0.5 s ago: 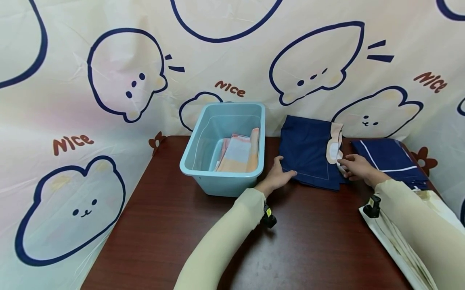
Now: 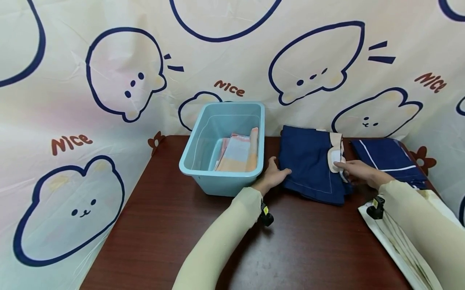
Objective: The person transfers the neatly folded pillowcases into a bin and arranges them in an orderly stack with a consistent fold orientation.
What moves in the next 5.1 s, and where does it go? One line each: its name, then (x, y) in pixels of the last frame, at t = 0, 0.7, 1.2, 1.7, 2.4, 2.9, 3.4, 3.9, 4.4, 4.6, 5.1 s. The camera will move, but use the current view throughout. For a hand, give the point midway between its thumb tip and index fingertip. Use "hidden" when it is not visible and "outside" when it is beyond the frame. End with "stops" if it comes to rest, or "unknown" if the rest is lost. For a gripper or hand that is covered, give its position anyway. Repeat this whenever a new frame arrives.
folded navy pillowcase with cream patterned edge: (313, 164) (315, 174) (317, 178) (318, 180) (321, 181) (321, 182) (321, 183) (322, 183) (322, 183) (323, 182) (326, 180)
left hand: (277, 162) (280, 168) (283, 174) (284, 175) (287, 174) (286, 175) (287, 175) (288, 178) (290, 177) (290, 177) (292, 174)
right hand: (331, 169) (332, 167) (325, 175) (322, 177) (329, 180) (331, 183) (331, 183) (331, 182) (332, 180) (332, 179) (336, 178)

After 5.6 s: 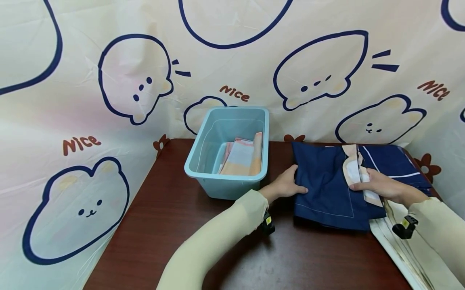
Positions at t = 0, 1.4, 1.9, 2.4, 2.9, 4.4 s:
folded navy pillowcase with cream patterned edge: (335, 185) (339, 178) (339, 176) (338, 177) (335, 175) (316, 165)
left hand: (300, 177) (305, 173) (304, 171) (302, 170) (298, 169) (277, 154)
right hand: (344, 182) (350, 173) (350, 170) (350, 168) (348, 168) (335, 158)

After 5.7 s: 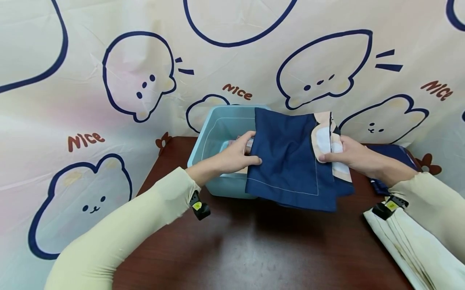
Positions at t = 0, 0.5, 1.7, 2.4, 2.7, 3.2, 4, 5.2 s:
folded navy pillowcase with cream patterned edge: (296, 159) (286, 156) (274, 150) (263, 147) (259, 145) (250, 140) (239, 134) (230, 140)
left hand: (258, 147) (249, 143) (236, 138) (227, 136) (223, 134) (216, 129) (208, 123) (204, 127)
right hand: (315, 153) (306, 149) (294, 140) (283, 138) (279, 137) (271, 135) (259, 130) (246, 135)

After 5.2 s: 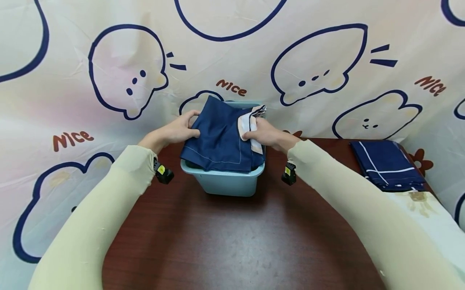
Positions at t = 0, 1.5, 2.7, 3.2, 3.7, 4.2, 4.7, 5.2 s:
folded navy pillowcase with cream patterned edge: (225, 138) (225, 141) (224, 147) (235, 152) stops
left hand: (197, 124) (199, 130) (202, 132) (205, 132) (209, 134) (212, 136) (214, 137) (217, 140)
right hand: (240, 132) (237, 135) (238, 128) (238, 126) (239, 128) (242, 127) (244, 130) (249, 134)

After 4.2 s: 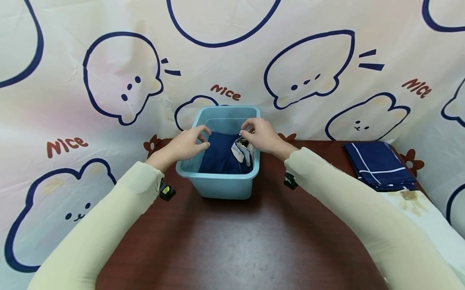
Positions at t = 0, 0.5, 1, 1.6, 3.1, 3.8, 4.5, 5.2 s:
left hand: (206, 139) (209, 141) (211, 143) (217, 148) (233, 162) (244, 159) (257, 161) (268, 166)
right hand: (236, 130) (238, 133) (243, 137) (252, 142) (269, 156) (276, 157) (280, 159) (294, 162)

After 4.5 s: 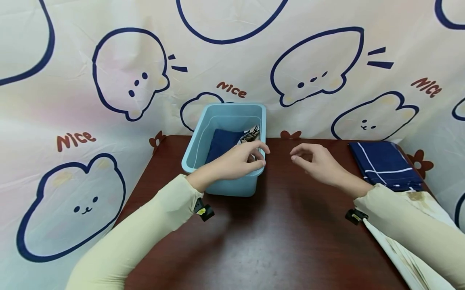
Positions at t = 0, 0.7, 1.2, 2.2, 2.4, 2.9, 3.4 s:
left hand: (263, 159) (274, 164) (283, 169) (303, 187) (303, 193) (303, 204) (304, 211)
right hand: (286, 157) (300, 160) (311, 162) (324, 169) (327, 172) (340, 177) (349, 182)

